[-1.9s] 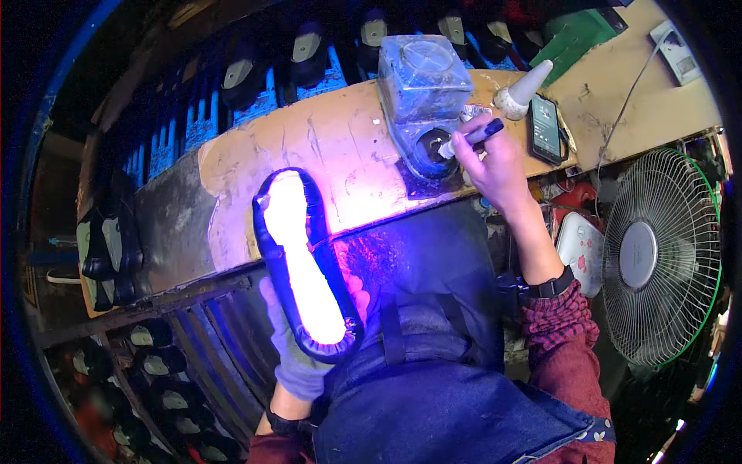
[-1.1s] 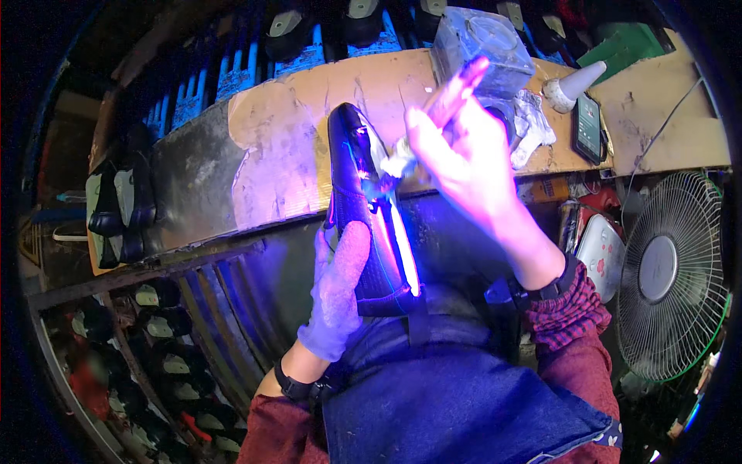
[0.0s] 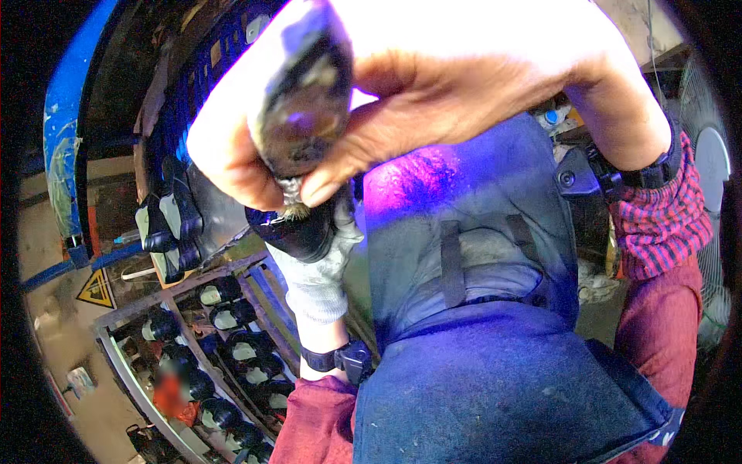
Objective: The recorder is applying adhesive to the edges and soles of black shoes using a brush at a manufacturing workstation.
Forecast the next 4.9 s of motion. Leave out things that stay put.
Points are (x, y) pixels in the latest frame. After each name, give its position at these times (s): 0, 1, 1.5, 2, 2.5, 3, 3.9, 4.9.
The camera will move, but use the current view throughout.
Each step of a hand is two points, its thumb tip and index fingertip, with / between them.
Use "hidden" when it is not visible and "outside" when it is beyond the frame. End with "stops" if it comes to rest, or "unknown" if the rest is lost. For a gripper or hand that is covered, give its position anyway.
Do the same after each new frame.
adhesive brush with wrapped handle: (301, 116) (350, 15) (391, 88) (387, 23) (408, 101) (475, 60) (492, 43) (533, 46)
black loafer shoe: (299, 230) (337, 161) (339, 163) (340, 162) (339, 164) (265, 128) (241, 60) (241, 60)
black loafer shoe: (180, 209) (180, 209) (180, 209) (180, 209) (180, 209) (180, 209) (175, 196) (333, 182)
left hand: (323, 189)/(294, 163) (362, 211)/(297, 187) (360, 209)/(303, 185) (361, 216)/(305, 184) (361, 216)/(305, 186) (257, 138)/(244, 140) (200, 188)/(172, 171) (341, 179)/(304, 151)
right hand: (382, 197)/(363, 138) (319, 17)/(330, 19) (367, 115)/(364, 103) (364, 41)/(371, 32) (370, 122)/(379, 114) (463, 43)/(477, 49) (505, 14)/(505, 19) (517, 34)/(513, 38)

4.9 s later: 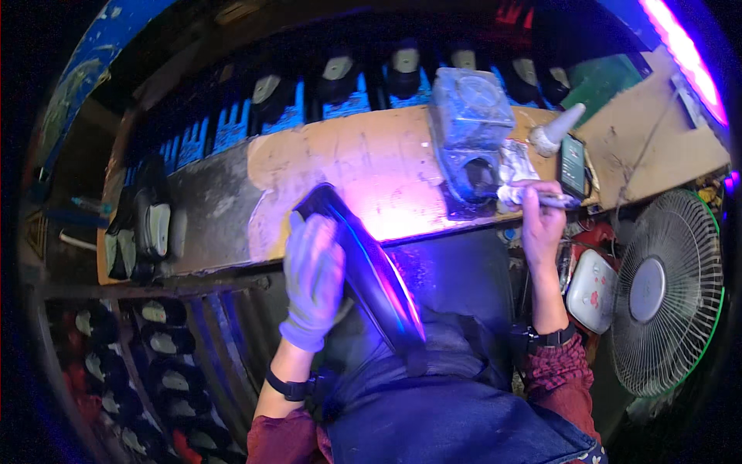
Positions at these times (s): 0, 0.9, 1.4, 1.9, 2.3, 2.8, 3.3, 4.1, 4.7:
adhesive brush with wrapped handle: (531, 197) (380, 190) (440, 247) (500, 331) (503, 280) (469, 223) (521, 168) (382, 137) (409, 251)
black loafer shoe: (365, 273) (354, 291) (364, 300) (360, 300) (338, 262) (366, 288) (358, 265) (350, 247) (360, 261)
left hand: (348, 262)/(330, 228) (365, 328)/(354, 294) (346, 294)/(337, 267) (336, 272)/(311, 231) (372, 324)/(346, 238) (381, 329)/(369, 265) (329, 264)/(325, 229) (338, 270)/(359, 251) (336, 266)/(369, 244)
right hand: (523, 185)/(519, 187) (360, 187)/(373, 192) (415, 243)/(434, 249) (460, 360)/(477, 330) (473, 290)/(491, 271) (442, 224)/(448, 219) (501, 159)/(504, 164) (365, 130)/(382, 138) (388, 264)/(408, 257)

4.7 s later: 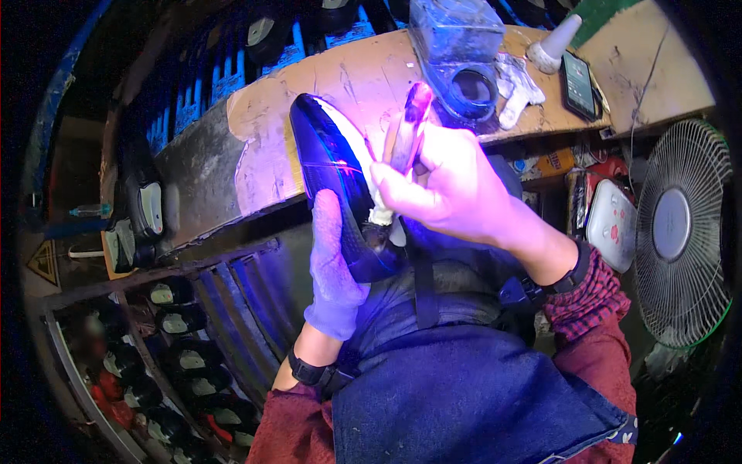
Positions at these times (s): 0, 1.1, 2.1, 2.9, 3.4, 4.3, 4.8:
adhesive brush with wrapped handle: (397, 165) (424, 123) (434, 212) (416, 165) (520, 86) (503, 85) (507, 82)
black loafer shoe: (344, 188) (320, 173) (287, 171) (247, 136) (206, 46) (224, 41) (224, 41)
black loafer shoe: (144, 195) (144, 195) (144, 195) (144, 195) (144, 195) (216, 167) (219, 126)
left hand: (325, 202)/(361, 176) (309, 202)/(296, 161) (295, 203)/(294, 178) (286, 176)/(270, 161) (247, 40)/(225, 50) (212, 170)/(202, 148) (241, 131)/(177, 94)
right hand: (372, 182)/(396, 173) (413, 107)/(411, 103) (406, 225)/(418, 210) (398, 172)/(410, 169) (537, 62)/(533, 74) (496, 85)/(493, 75) (500, 81)/(496, 71)

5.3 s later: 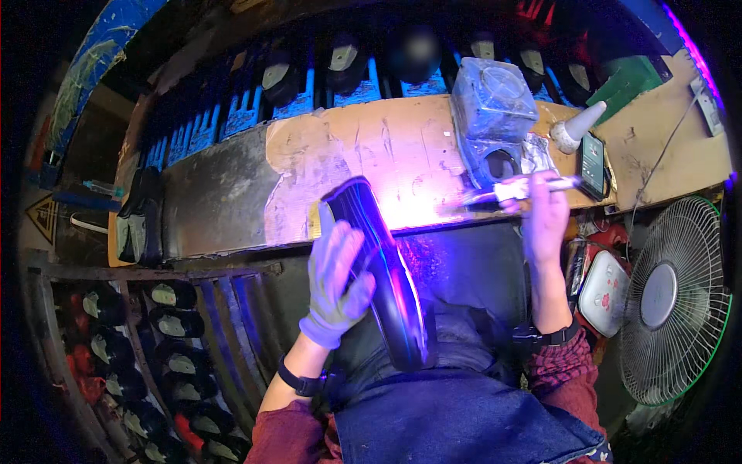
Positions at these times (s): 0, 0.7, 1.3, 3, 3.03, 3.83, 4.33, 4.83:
adhesive brush with wrapped handle: (519, 190) (405, 148) (463, 234) (475, 225) (473, 227) (506, 199) (430, 174) (413, 250)
black loafer shoe: (378, 273) (374, 279) (383, 286) (384, 259) (384, 258) (381, 234) (382, 236) (367, 237)
left hand: (376, 277)/(353, 231) (390, 325)/(368, 274) (377, 287)/(356, 245) (385, 283)/(389, 253) (381, 277)/(388, 251) (354, 250)/(383, 237) (355, 250)/(390, 243) (350, 234)/(392, 219)
right hand: (535, 172)/(526, 177) (393, 137)/(401, 148) (450, 224)/(453, 233) (455, 228)/(464, 211) (458, 227)/(466, 212) (513, 180)/(508, 187) (412, 170)/(425, 177) (397, 282)/(409, 259)

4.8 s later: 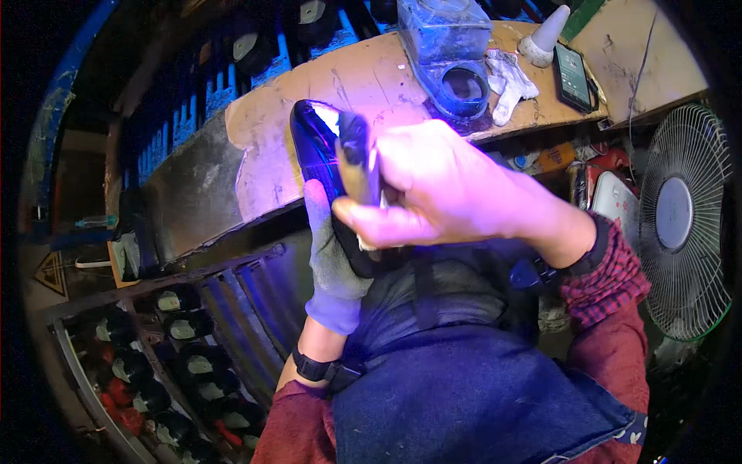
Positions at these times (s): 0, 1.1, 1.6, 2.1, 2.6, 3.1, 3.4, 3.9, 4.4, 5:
adhesive brush with wrapped handle: (359, 180) (401, 97) (359, 99) (474, 75) (529, 75) (527, 82) (493, 86) (514, 87) (373, 108) (364, 124)
black loafer shoe: (330, 186) (301, 199) (314, 181) (154, 107) (185, 85) (216, 68) stops
black loafer shoe: (137, 235) (137, 235) (137, 235) (137, 235) (137, 235) (158, 203) (235, 179) (276, 169) (347, 233) (345, 236)
left hand: (317, 188)/(358, 164) (329, 207)/(308, 170) (299, 205)/(320, 183) (209, 104)/(220, 109) (214, 69)/(200, 84) (170, 209)/(143, 201) (234, 228)/(208, 153) (283, 158)/(239, 133) (352, 259)/(328, 220) (355, 267)/(332, 226)
right hand: (349, 219)/(357, 190) (379, 95)/(385, 78) (347, 92)/(359, 96) (489, 51)/(480, 58) (547, 54)/(538, 56) (529, 73)/(525, 73) (488, 85)/(489, 78) (512, 83)/(509, 82) (364, 100)/(370, 107) (352, 114)/(363, 123)

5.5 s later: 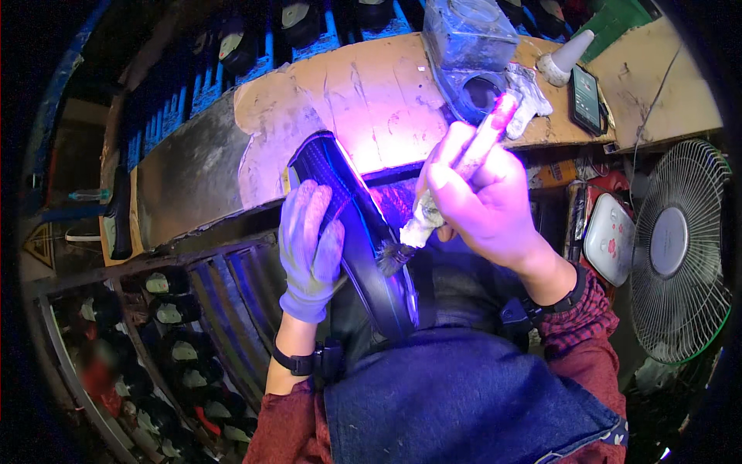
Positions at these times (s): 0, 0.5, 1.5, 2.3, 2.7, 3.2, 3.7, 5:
adhesive brush with wrapped handle: (450, 180) (534, 305) (460, 155) (504, 135) (378, 66) (400, 159) (359, 239) (409, 89)
black loafer shoe: (357, 235) (330, 219) (359, 204) (356, 181) (353, 182) (358, 191) hidden (319, 178)
left hand: (338, 223)/(335, 209) (343, 215)/(297, 149) (362, 234)/(369, 192) (334, 205)/(364, 187) (333, 205)/(361, 187) (313, 198)/(367, 174) (312, 228)/(294, 196) (340, 235)/(303, 192)
right hand: (436, 172)/(438, 185) (504, 355)/(521, 281) (450, 152)/(455, 145) (511, 114)/(505, 120) (364, 54)/(378, 62) (374, 186)/(399, 177) (403, 268)/(354, 221) (390, 76)/(403, 84)

